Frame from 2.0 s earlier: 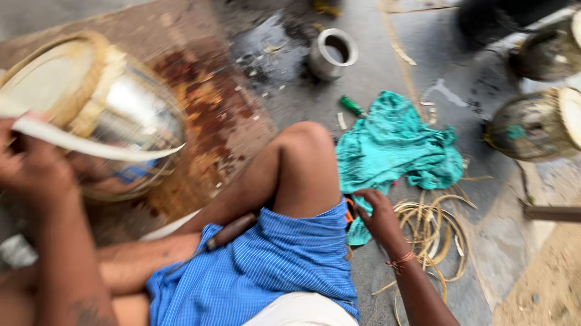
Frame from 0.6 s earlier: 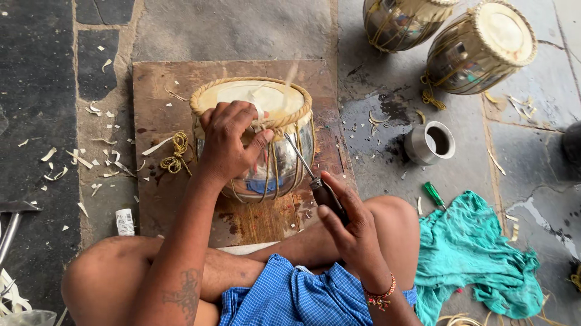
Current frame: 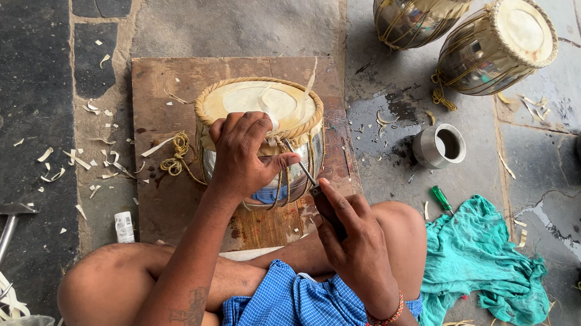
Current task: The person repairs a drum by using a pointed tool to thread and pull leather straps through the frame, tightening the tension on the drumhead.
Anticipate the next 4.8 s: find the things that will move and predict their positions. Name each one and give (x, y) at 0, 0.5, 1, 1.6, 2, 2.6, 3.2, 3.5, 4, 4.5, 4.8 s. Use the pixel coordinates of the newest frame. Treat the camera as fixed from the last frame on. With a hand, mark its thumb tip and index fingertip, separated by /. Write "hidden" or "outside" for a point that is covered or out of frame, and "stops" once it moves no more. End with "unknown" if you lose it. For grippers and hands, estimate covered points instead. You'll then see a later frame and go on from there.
metal drum with braided hide rim: (261, 138) (267, 140) (263, 137) (262, 140) (265, 144) (267, 140) (276, 145) (263, 144) (258, 146) (254, 152) (269, 166)
wooden-handled awl: (320, 196) (309, 187) (306, 181) (309, 180) (299, 190) (290, 198) hidden hidden hidden hidden hidden
white leather strap: (308, 89) (308, 89) (308, 89) (308, 89) (308, 89) (309, 141) (310, 183) (297, 182) (314, 213) (363, 258) (292, 213)
left hand: (301, 159)/(271, 123) (300, 151)/(266, 126) (296, 139)/(262, 123) (295, 138)/(264, 125) (296, 138)/(267, 127) (277, 145)/(268, 137) (289, 189)/(287, 180) (276, 185)/(278, 174) (273, 189)/(275, 182) (268, 193)/(254, 191) (286, 229)/(280, 205)
right hand: (320, 222)/(324, 181) (301, 205)/(313, 173) (300, 202)/(310, 170) (306, 197)/(314, 163) (304, 197)/(299, 171) (278, 212)/(295, 174) (307, 183)/(293, 198) (306, 200)/(303, 185) (303, 223)/(295, 208) (354, 270)/(346, 257) (297, 226)/(297, 218)

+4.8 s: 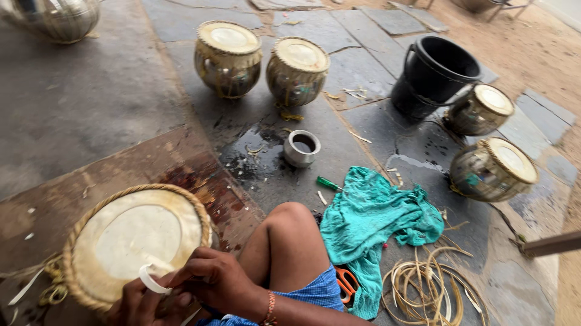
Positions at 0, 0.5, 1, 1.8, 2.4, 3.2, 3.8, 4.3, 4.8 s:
metal drum with braided hide rim: (139, 249) (125, 252) (132, 244) (129, 241) (119, 222) (125, 215) (122, 223) (122, 227) (115, 221)
wooden-handled awl: hidden (189, 301) (189, 301) (189, 301) (188, 271) (219, 321) (224, 321) stops
white leather strap: (153, 281) (125, 295) (130, 290) (134, 290) (126, 232) (109, 192) (171, 251) stops
left hand: (186, 298)/(169, 279) (176, 285)/(169, 283) (177, 280)/(168, 281) (179, 278)/(172, 282) (162, 230)/(146, 229) (125, 207)/(117, 204) (162, 248)/(156, 244) (159, 244)/(134, 230) (157, 243)/(139, 232)
right hand: (179, 289)/(172, 281) (195, 280)/(191, 251) (254, 230)/(254, 212) (192, 282)/(183, 265) (189, 294)/(185, 265) outside (192, 275)/(196, 271) (180, 253)/(182, 252) (192, 269)/(193, 240)

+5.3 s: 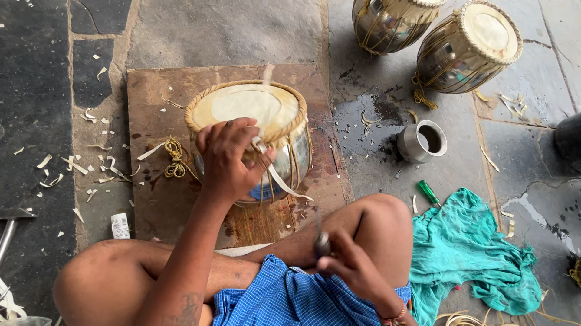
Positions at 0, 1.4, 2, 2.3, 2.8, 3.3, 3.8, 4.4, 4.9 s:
metal drum with braided hide rim: (251, 138) (248, 133) (255, 132) (258, 134) (265, 159) (259, 180) (255, 183) (249, 180) (257, 182)
wooden-handled awl: (322, 243) (299, 188) (282, 175) (278, 171) (289, 219) (285, 264) stops
white leather strap: (279, 178) (279, 178) (279, 178) (279, 178) (279, 178) (290, 226) (285, 239) (278, 221) (263, 224)
left hand: (274, 151)/(256, 133) (286, 153)/(255, 135) (282, 144)/(267, 138) (278, 145)/(266, 145) (292, 177)/(280, 171) (272, 224)/(270, 223) (274, 231)/(276, 224) (287, 244)/(276, 229) (272, 228)/(267, 225)
right hand: (318, 261)/(318, 247) (304, 198)/(304, 173) (293, 173)/(289, 152) (286, 193)/(280, 165) (287, 238)/(303, 213) (299, 246)/(300, 229) (302, 251)/(294, 246) (299, 232)/(288, 212) (298, 228)/(294, 204)

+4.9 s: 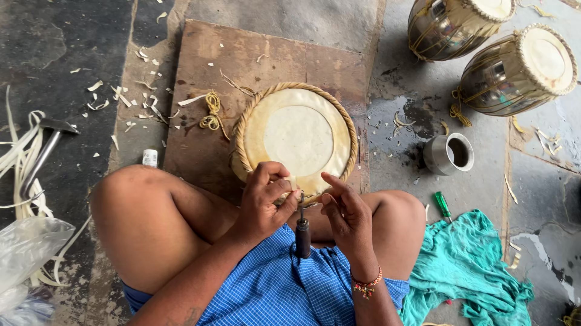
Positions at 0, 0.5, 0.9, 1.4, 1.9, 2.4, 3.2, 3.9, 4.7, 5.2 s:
metal drum with braided hide rim: (294, 145) (296, 140) (295, 138) (290, 138) (295, 112) (294, 123) (302, 127) (307, 131) (290, 136) (310, 126)
wooden-handled awl: (302, 232) (302, 232) (302, 232) (302, 232) (332, 171) (302, 247) (304, 234) (298, 247) (486, 163) (496, 147)
white leather strap: (292, 186) (290, 185) (297, 185) (305, 170) (315, 153) (315, 153) (319, 187) (317, 209) stops
left hand: (300, 192)/(295, 188) (296, 190)/(289, 189) (303, 195)/(297, 194) (300, 192)/(298, 187) (320, 104)/(312, 96) (315, 182)/(310, 175) (311, 184)/(316, 179) (311, 194)/(318, 171) (295, 191)/(293, 184) (304, 168)/(301, 162)
right hand: (322, 198)/(323, 175) (320, 199)/(322, 180) (308, 198)/(309, 180) (314, 195)/(320, 193) (317, 184)/(333, 150) (328, 224)/(318, 210) (323, 207)/(325, 202) (305, 252)/(301, 230) (489, 171)/(500, 163) (490, 133)/(500, 131)

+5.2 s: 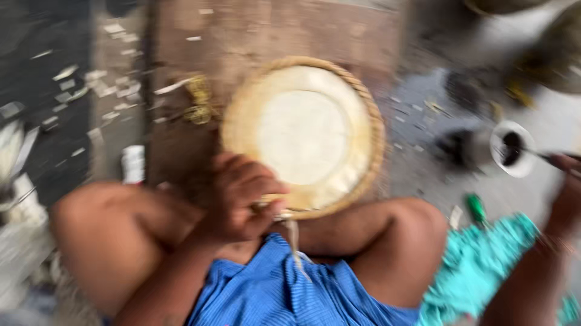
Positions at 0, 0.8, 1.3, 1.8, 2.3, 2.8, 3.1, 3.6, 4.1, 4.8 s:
metal drum with braided hide rim: (302, 139) (297, 146) (288, 148) (303, 132) (309, 153) stops
wooden-handled awl: (556, 160) (360, 179) (280, 172) (291, 176) (300, 179) stops
white leather strap: (295, 243) (295, 243) (295, 243) (295, 243) (295, 243) (277, 245) (272, 256) (276, 243) (280, 253) (291, 245)
left hand: (281, 203)/(280, 192) (279, 205)/(287, 179) (282, 200)/(286, 173) (275, 180)/(283, 166) (256, 195)/(253, 189) (280, 236)/(276, 235) (268, 233)/(268, 234) (293, 253)/(297, 238) (291, 254)/(294, 245) (281, 211)/(281, 210)
right hand: (551, 140)/(566, 139) (449, 154)/(416, 142) (329, 136)/(301, 150) (277, 126)/(274, 157) (360, 148)/(341, 138) (292, 262)/(293, 244) (271, 268)/(267, 260) (288, 264)/(288, 259) (295, 257)/(308, 244) (302, 242)/(304, 232)

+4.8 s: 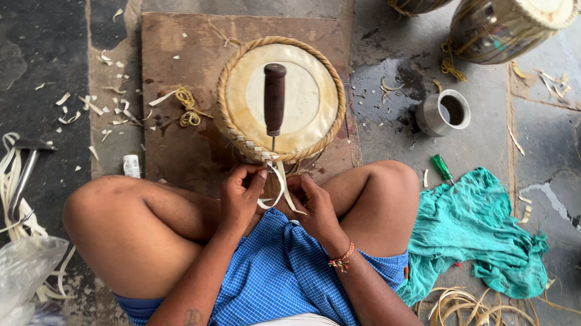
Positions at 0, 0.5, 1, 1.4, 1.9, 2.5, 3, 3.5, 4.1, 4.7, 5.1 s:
wooden-handled awl: (274, 106) (274, 106) (274, 106) (274, 106) (290, 121) (292, 100) (286, 173) (283, 225) stops
left hand: (264, 171)/(264, 172) (267, 176)/(267, 173) (280, 172)/(279, 165) (277, 173)/(276, 163) (282, 174)/(277, 160) (284, 169)/(296, 160) (274, 168)/(286, 155) (276, 168)/(274, 147) (271, 167)/(270, 149) stops
right hand: (287, 195)/(287, 186) (285, 194)/(285, 184) (297, 175)/(299, 171) (325, 125)/(333, 119) (305, 83)/(298, 61) (278, 66)/(273, 45) (277, 192)/(267, 165) (319, 179)/(325, 171) (276, 156)/(286, 132) (278, 155)/(284, 137) (278, 154)/(283, 136)

